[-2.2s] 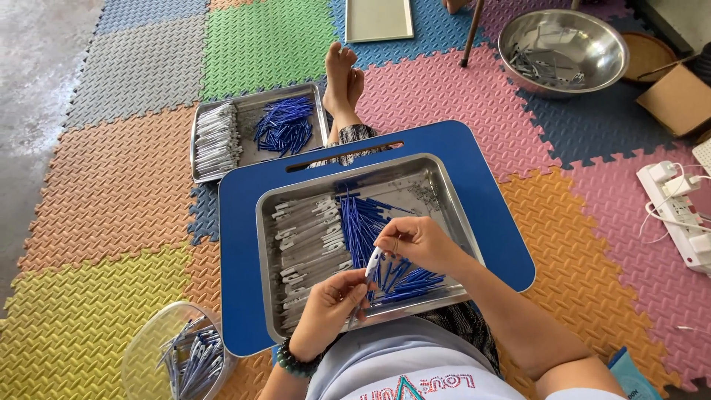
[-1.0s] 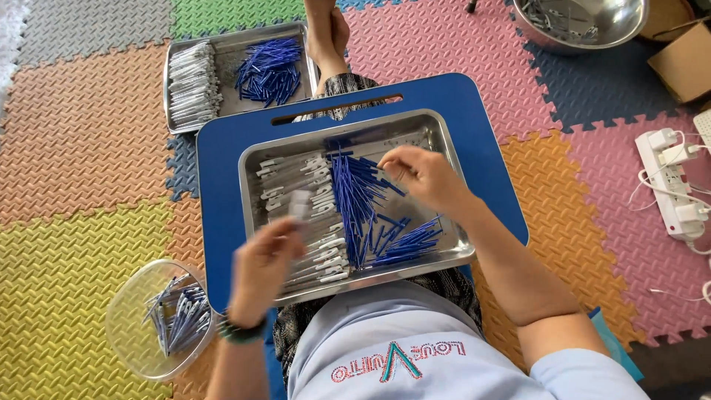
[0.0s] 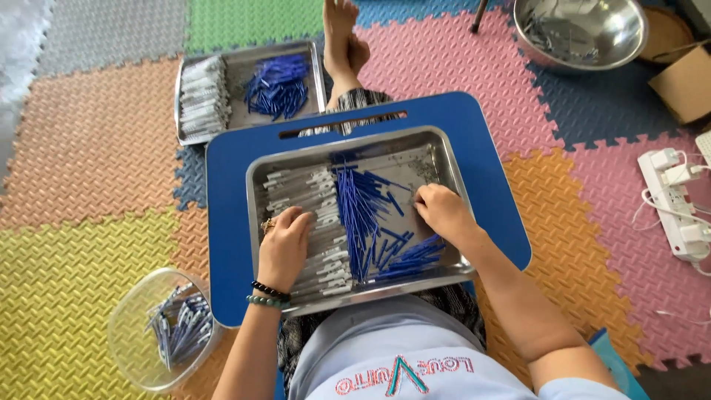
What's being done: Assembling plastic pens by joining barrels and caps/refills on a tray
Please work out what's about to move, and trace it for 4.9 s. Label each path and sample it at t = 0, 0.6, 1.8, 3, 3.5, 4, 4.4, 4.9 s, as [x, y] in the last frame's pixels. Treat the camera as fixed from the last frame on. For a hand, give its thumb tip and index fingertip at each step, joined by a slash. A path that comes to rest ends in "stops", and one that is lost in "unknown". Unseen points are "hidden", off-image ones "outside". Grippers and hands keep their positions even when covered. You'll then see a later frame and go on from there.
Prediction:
clear pen barrel with white clip: hidden [308, 209] [363, 225] [376, 235] [375, 236] [354, 227] stops
left hand: [307, 227]/[310, 217] [304, 218]/[302, 211] [367, 235]/[366, 221] [376, 249]/[377, 214] [376, 250]/[374, 217] [358, 235]/[343, 200] [350, 230]/[334, 195] [355, 229]/[345, 197]
right hand: [418, 205]/[420, 204] [421, 207]/[422, 204] [412, 189]/[409, 186] [380, 206]/[381, 195] [378, 220]/[376, 209] [397, 176]/[399, 173] [381, 174]/[385, 174] [365, 154]/[368, 132]

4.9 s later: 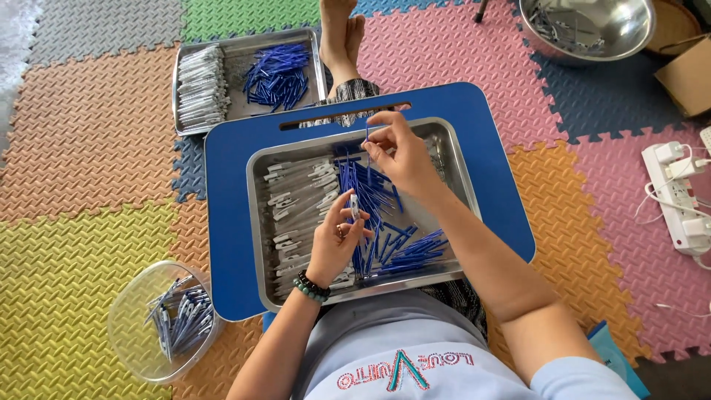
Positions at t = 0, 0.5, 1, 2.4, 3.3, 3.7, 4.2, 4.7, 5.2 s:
clear pen barrel with white clip: [357, 217] [357, 216] [352, 215] [356, 221] [362, 210] [363, 212] [342, 208] hidden hidden
thin blue ink refill: [367, 142] [354, 166] hidden hidden hidden hidden hidden hidden hidden
left hand: [359, 221]/[349, 189] [360, 224]/[351, 191] [355, 220]/[340, 188] [356, 222]/[357, 205] [357, 222]/[361, 211] [357, 223]/[361, 212] [337, 223]/[341, 212] [172, 300]/[151, 291] [315, 217]/[314, 208]
right hand: [370, 144]/[373, 123] [357, 164]/[350, 137] [380, 174]/[378, 169] [361, 179]/[364, 168] [374, 173]/[376, 177] [375, 177]/[375, 178] [372, 175]/[370, 174] [371, 197]/[375, 195] [397, 195]/[394, 188]

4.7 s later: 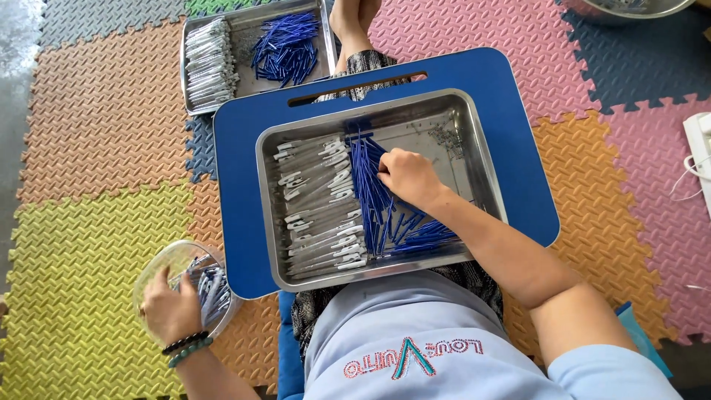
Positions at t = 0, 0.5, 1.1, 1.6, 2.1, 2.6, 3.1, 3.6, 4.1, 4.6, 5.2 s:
clear pen barrel with white clip: hidden hidden [367, 195] [372, 199] [365, 194] [366, 192] [390, 192] [379, 208] [387, 212] [375, 201] [371, 204]
left hand: [186, 276]/[165, 268] [324, 196]/[323, 185] [367, 203]/[371, 193] [370, 206]/[375, 193] [366, 201]/[371, 186] [366, 200]/[369, 186] [391, 198]/[379, 164] [383, 191]/[394, 185] [386, 218]/[388, 194] [375, 208]/[376, 189] [371, 211]/[372, 195]
right hand: [382, 174]/[386, 173] [409, 172]/[406, 165] [401, 138]/[401, 124] [396, 145]/[396, 131] [426, 183]/[427, 184] [421, 183]/[421, 178] [425, 187]/[422, 179] [435, 165]/[434, 156] [402, 173]/[407, 165] [393, 169]/[392, 165] [405, 164]/[396, 143]

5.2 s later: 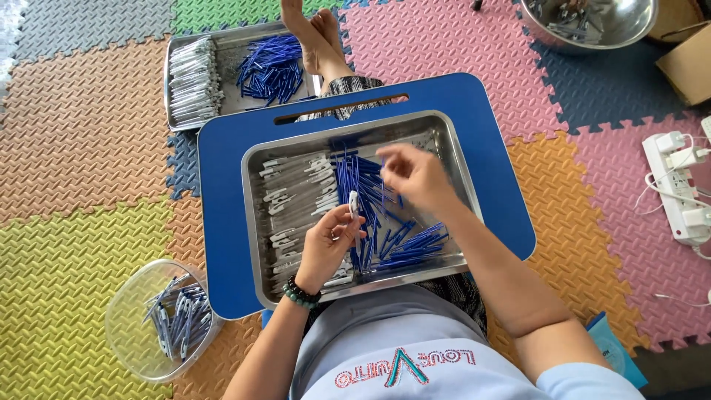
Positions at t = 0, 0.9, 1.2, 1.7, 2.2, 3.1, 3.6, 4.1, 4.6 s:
clear pen barrel with white clip: [354, 216] [347, 212] [339, 201] [347, 205] [362, 220] [358, 217] [359, 211] [339, 212] [348, 217]
short blue pen plunger: hidden hidden hidden [381, 178] [374, 181] [376, 186] [376, 187] [362, 184] [371, 193]
left hand: [355, 222]/[355, 206] [347, 218]/[346, 201] [337, 208]/[337, 189] [347, 215]/[346, 197] [360, 230]/[361, 208] [353, 227]/[357, 215] [354, 224]/[358, 211] [333, 219]/[341, 205] [341, 227]/[348, 213]
right hand: [386, 176]/[377, 156] [383, 193]/[372, 165] [393, 219]/[384, 206] [380, 173]/[379, 160] [377, 172]/[377, 162] [382, 169]/[384, 169] [379, 175]/[384, 176] [385, 179]/[382, 158] [371, 199]/[371, 195]

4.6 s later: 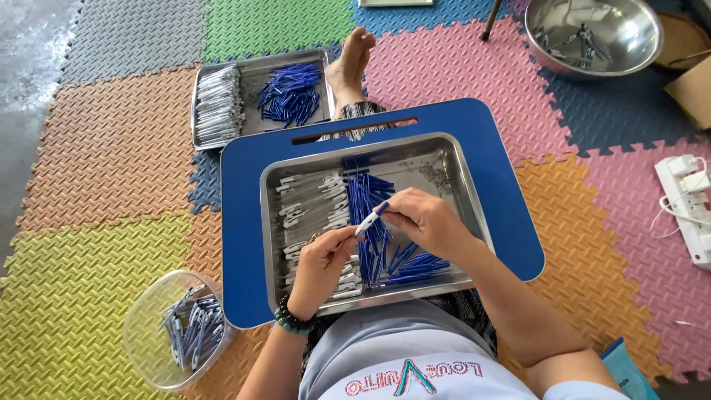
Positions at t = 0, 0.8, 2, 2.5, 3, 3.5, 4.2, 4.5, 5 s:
clear pen barrel with white clip: [359, 230] [363, 227] [314, 230] hidden hidden hidden hidden hidden hidden
clear pen barrel with white clip: hidden hidden hidden hidden hidden hidden [348, 243] [367, 242] [363, 245]
left hand: [352, 240]/[359, 227] [355, 236]/[361, 225] [312, 238]/[316, 223] [186, 280]/[175, 270] [298, 248]/[291, 242] [294, 259]/[289, 249] [342, 237]/[322, 214] [376, 254]/[361, 232] [366, 251]/[363, 242]
right hand: [382, 214]/[381, 209] [387, 199]/[392, 207] [386, 195]/[384, 189] [403, 191]/[403, 191] [403, 194]/[407, 192] [328, 290]/[333, 293] [375, 244]/[373, 233] [367, 240]/[365, 230] [381, 219]/[378, 218]

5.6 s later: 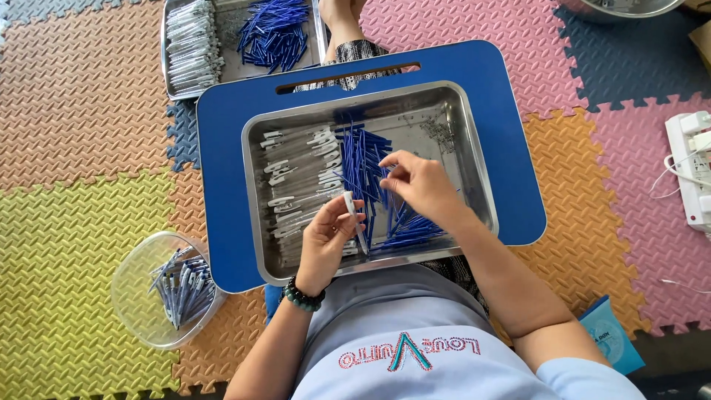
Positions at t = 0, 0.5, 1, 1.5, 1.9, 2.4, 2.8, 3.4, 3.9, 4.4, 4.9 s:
clear pen barrel with white clip: [355, 220] [368, 226] [368, 225] [362, 221] [354, 202] [359, 188] [364, 191] [368, 194] [368, 195] [364, 188] [364, 181]
thin blue ink refill: [388, 189] [385, 175] [385, 174] hidden hidden hidden hidden hidden hidden hidden hidden
short blue pen plunger: hidden hidden hidden [404, 180] [400, 175] [376, 154] [378, 152] [379, 149] [375, 159] [372, 158] hidden
left hand: [352, 217]/[350, 193] [367, 227]/[371, 202] [365, 226]/[371, 200] [361, 223]/[366, 198] [349, 199]/[340, 164] [357, 186]/[355, 153] [362, 190]/[363, 157] [365, 192]/[366, 160] [364, 193]/[368, 171] [361, 186]/[364, 168] [359, 186]/[364, 173]
right hand: [381, 183]/[382, 167] [395, 156]/[390, 142] [395, 155]/[390, 141] [391, 157]/[384, 154] [409, 175]/[410, 168] [373, 156]/[375, 150] [376, 149]/[383, 136] [378, 148]/[383, 130] [376, 145]/[375, 136] [372, 151]/[372, 143] [378, 143]/[375, 143]

